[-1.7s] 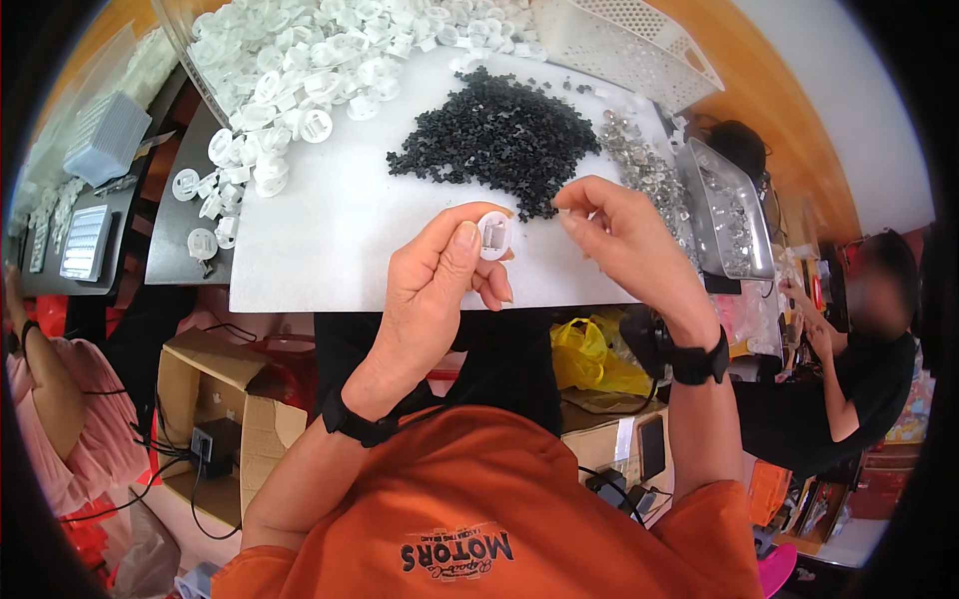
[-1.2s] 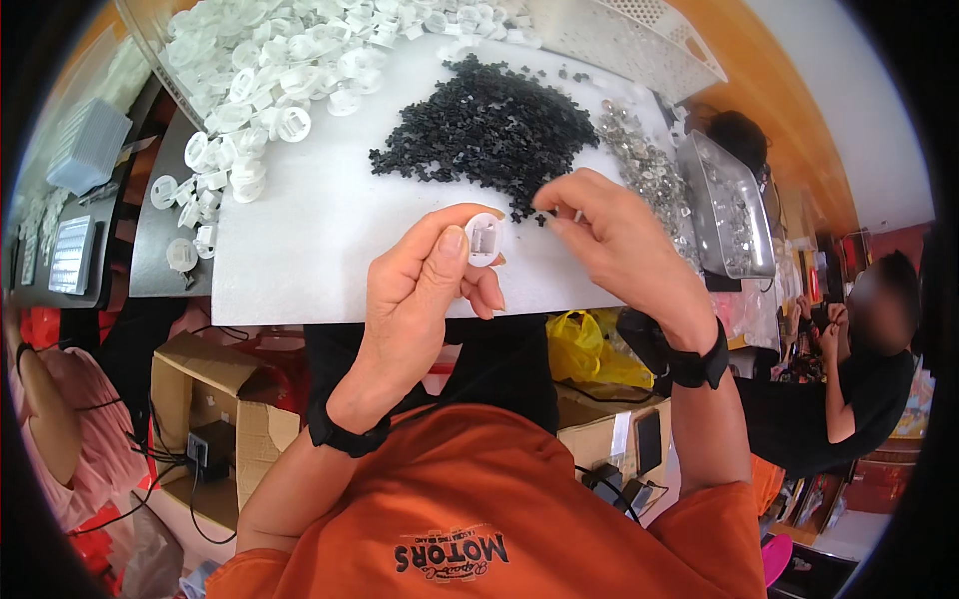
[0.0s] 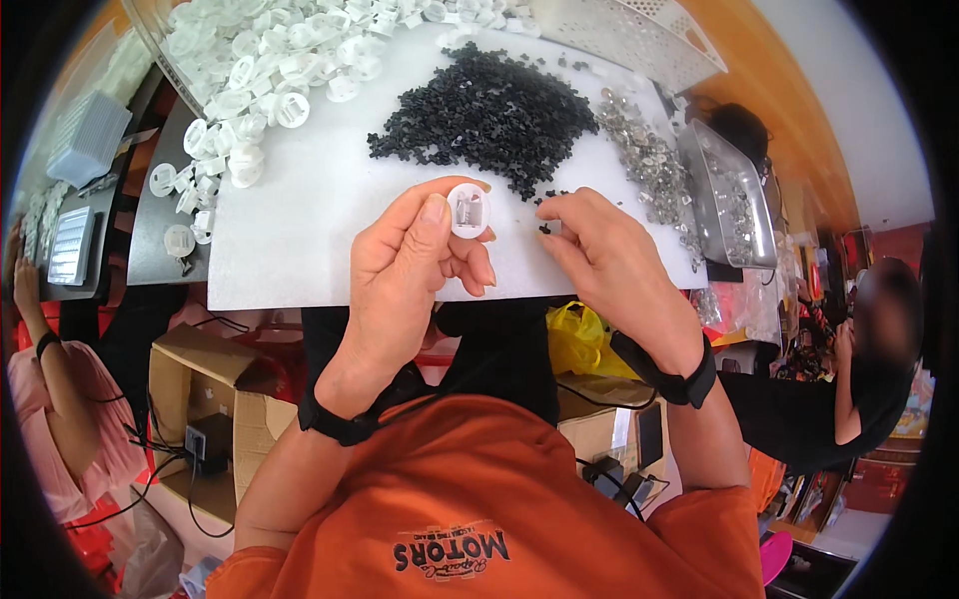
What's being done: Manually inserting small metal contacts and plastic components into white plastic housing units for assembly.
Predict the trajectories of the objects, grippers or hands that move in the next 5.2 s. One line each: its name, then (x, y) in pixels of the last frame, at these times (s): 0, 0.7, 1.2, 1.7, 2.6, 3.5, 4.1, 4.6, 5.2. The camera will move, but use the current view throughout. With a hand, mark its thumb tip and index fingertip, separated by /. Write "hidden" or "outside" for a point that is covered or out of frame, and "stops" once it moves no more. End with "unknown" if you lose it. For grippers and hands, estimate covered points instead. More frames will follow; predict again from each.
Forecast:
round white plastic housing: (468, 211) (469, 211) (470, 211) (475, 214) (484, 219) (478, 226) (481, 234) (495, 237) (492, 240)
small black cross-shaped plastic piece: (544, 229) (554, 245) (559, 248) (569, 254) (563, 234) (473, 208) (475, 223) (484, 236) (493, 249)
right hand: (557, 238)/(560, 225) (574, 250)/(573, 243) (579, 255)/(571, 245) (580, 260)/(586, 251) (571, 227)/(567, 233) (490, 206)/(496, 209) (482, 213)/(484, 202) (500, 217)/(515, 214) (508, 231)/(526, 253)

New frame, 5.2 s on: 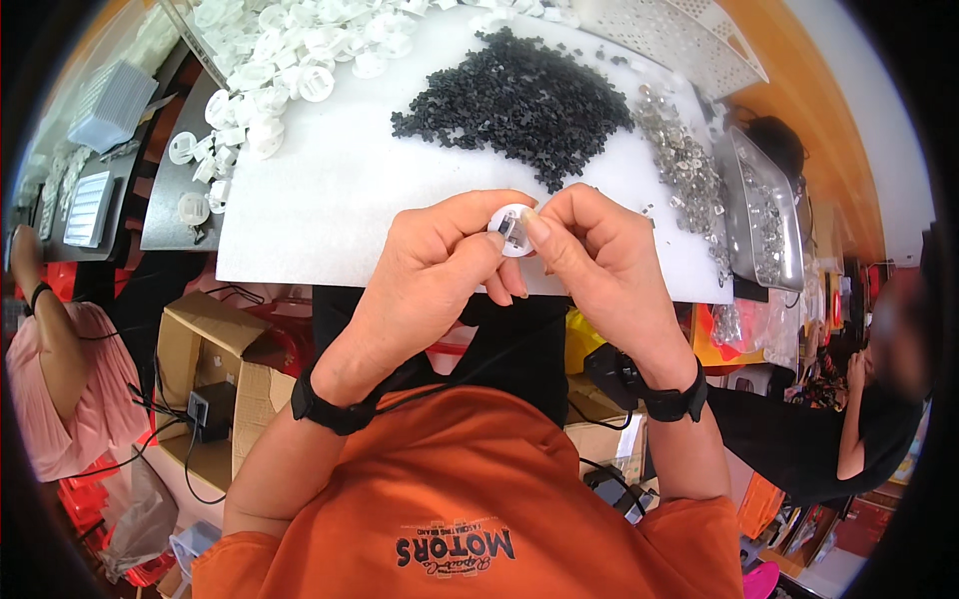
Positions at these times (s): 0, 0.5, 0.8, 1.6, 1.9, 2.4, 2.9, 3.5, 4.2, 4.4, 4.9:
right hand: (530, 222)/(548, 247) (534, 225)/(550, 247) (534, 229)/(549, 249) (533, 230)/(543, 249) (533, 230)/(544, 251) (534, 231)/(543, 252) (524, 237)/(537, 253) (532, 236)/(545, 253) (525, 243)/(535, 256) (533, 232)/(544, 249) (532, 234)/(544, 252)

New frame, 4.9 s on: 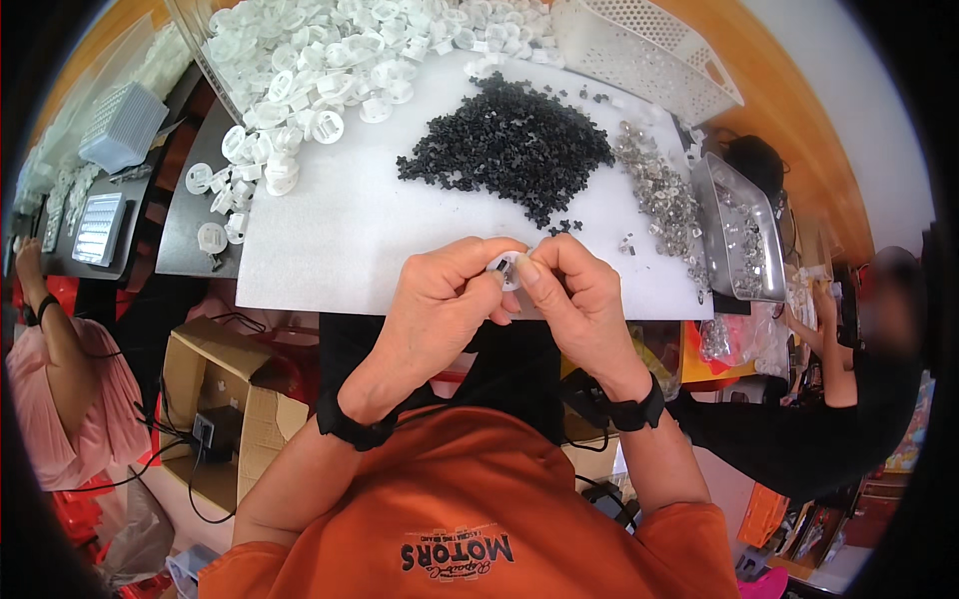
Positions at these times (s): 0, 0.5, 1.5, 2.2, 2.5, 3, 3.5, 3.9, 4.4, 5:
round white plastic housing: (479, 69) (479, 69) hidden (455, 76) (436, 105) (498, 208) (532, 226) (539, 231) (524, 244) (512, 237)
left hand: (497, 276)/(531, 260) (498, 272)/(523, 257) (523, 289)/(537, 257) (527, 267)/(543, 259) (439, 201)/(449, 164) (492, 223)/(506, 191) (519, 233)/(535, 201) (531, 251)/(543, 204) (506, 234)/(537, 232) (493, 201)/(522, 233)
right hand: (523, 267)/(535, 282) (518, 267)/(531, 279) (489, 70)/(493, 65) (461, 74)/(477, 73) (450, 102)/(473, 112) (523, 214)/(536, 232) (550, 238)/(554, 271) (559, 233)/(556, 275) (565, 237)/(562, 266) (641, 209)/(643, 208)

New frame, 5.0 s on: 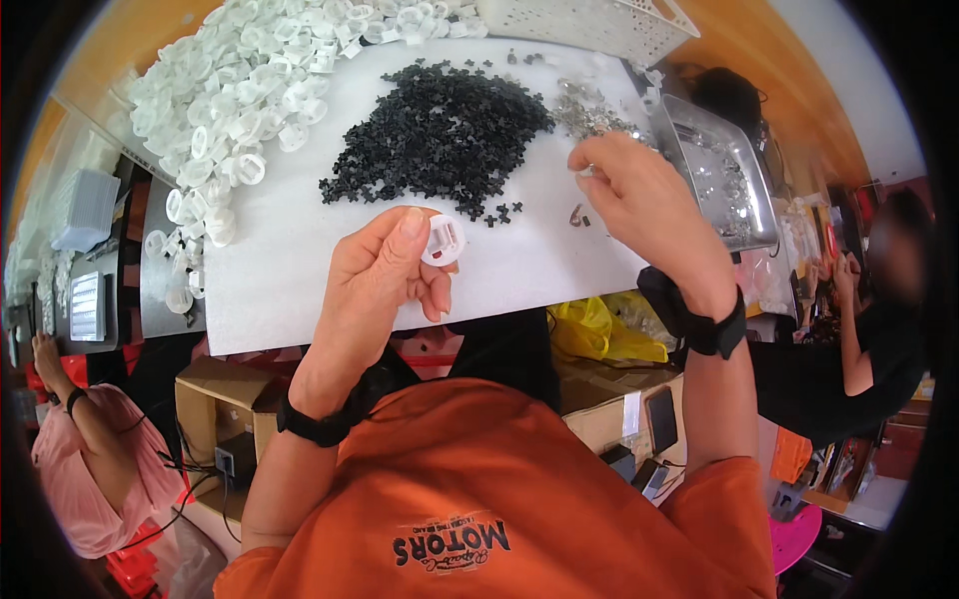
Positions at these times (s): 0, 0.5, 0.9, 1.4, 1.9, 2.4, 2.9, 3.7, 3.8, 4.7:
small metal contact: hidden hidden (536, 230) (511, 232) (446, 227) (441, 230) (440, 231) (436, 229) (436, 226) hidden
left hand: (408, 210)/(453, 231) (400, 207)/(450, 224) (403, 208)/(451, 225) (405, 220)/(439, 199) (404, 231)/(437, 207) (413, 236)/(440, 202) (419, 243)/(444, 207) (419, 240)/(434, 202) (417, 239)/(433, 201) (432, 253)/(432, 204)
right hand: (587, 176)/(591, 173) (584, 214)/(600, 218) (548, 237)/(556, 234) (518, 241)/(526, 243) (454, 234)/(454, 241) (447, 234)/(451, 243) (451, 238)/(454, 238) (462, 255)/(442, 236) (460, 254)/(443, 233) (442, 234)/(443, 240)

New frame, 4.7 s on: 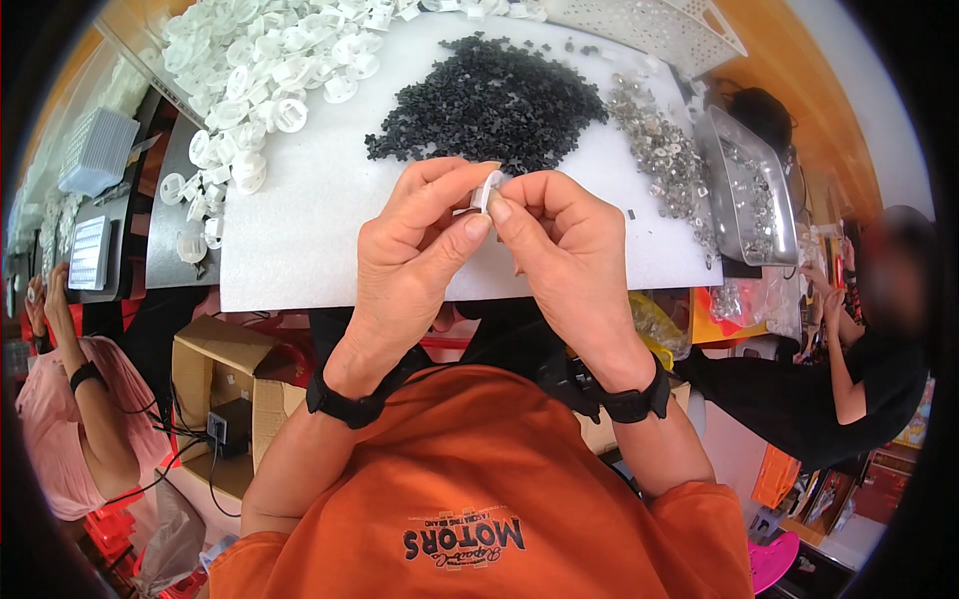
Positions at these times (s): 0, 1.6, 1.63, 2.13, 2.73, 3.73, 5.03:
round white plastic housing: (487, 193) (491, 199) (491, 199) (474, 187) (468, 185) (470, 187) (479, 205)
small black cross-shaped plastic piece: hidden hidden hidden (554, 195) (551, 192) (534, 223) (489, 184)
left hand: (484, 222)/(491, 171) (479, 225)/(494, 179) (479, 226)/(493, 180) (465, 207)/(478, 164) (443, 194)/(471, 161) (443, 190)/(475, 162) (437, 174)/(490, 203)
right hand: (498, 204)/(496, 210) (497, 212)/(503, 221) (497, 212)/(502, 221) (573, 186)/(571, 187) (579, 197)/(558, 180) (554, 221)/(560, 220) (507, 185)/(507, 191)

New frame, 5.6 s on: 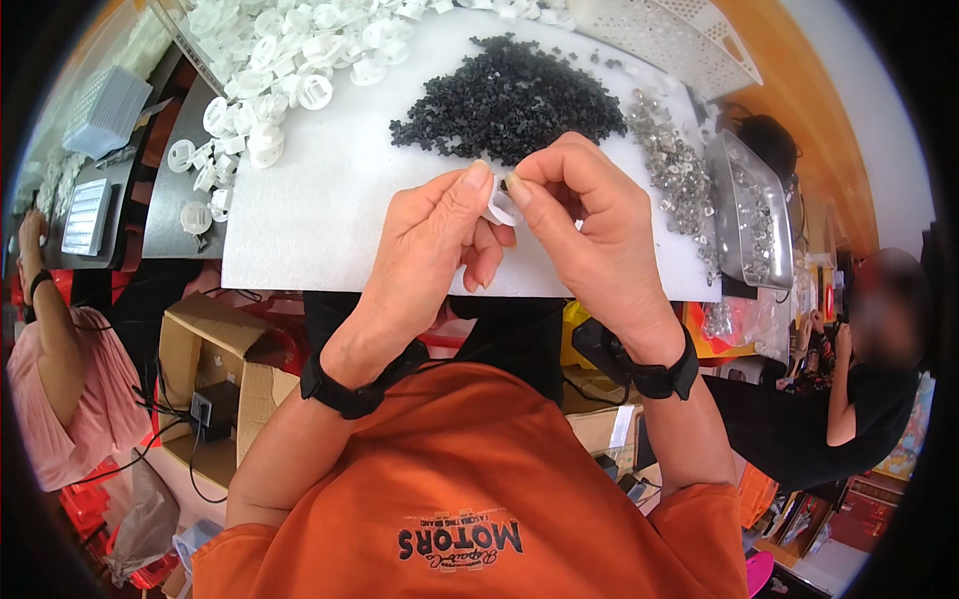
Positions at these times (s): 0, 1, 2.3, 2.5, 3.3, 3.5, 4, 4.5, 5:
round white plastic housing: (503, 201) (509, 217) (530, 228) (529, 228) (532, 232) (530, 233) (529, 237) (539, 236) hidden
small black cross-shaped plastic piece: (503, 184) (508, 204) (528, 219) (529, 219) (529, 223) (529, 224) (529, 227) hidden hidden
left hand: (472, 166)/(509, 206) (483, 182)/(520, 208) (520, 222)/(546, 213) (520, 221)/(545, 214) (539, 218)/(548, 225) (535, 221)/(546, 226) (518, 225)/(544, 226) (536, 230)/(540, 210) (540, 233)/(551, 221)
right hand: (527, 188)/(531, 193) (520, 195)/(527, 194) (546, 223)/(556, 240) (545, 225)/(554, 241) (551, 224)/(551, 243) (550, 225)/(549, 244) (549, 230)/(553, 247) (559, 227)/(567, 248) outside

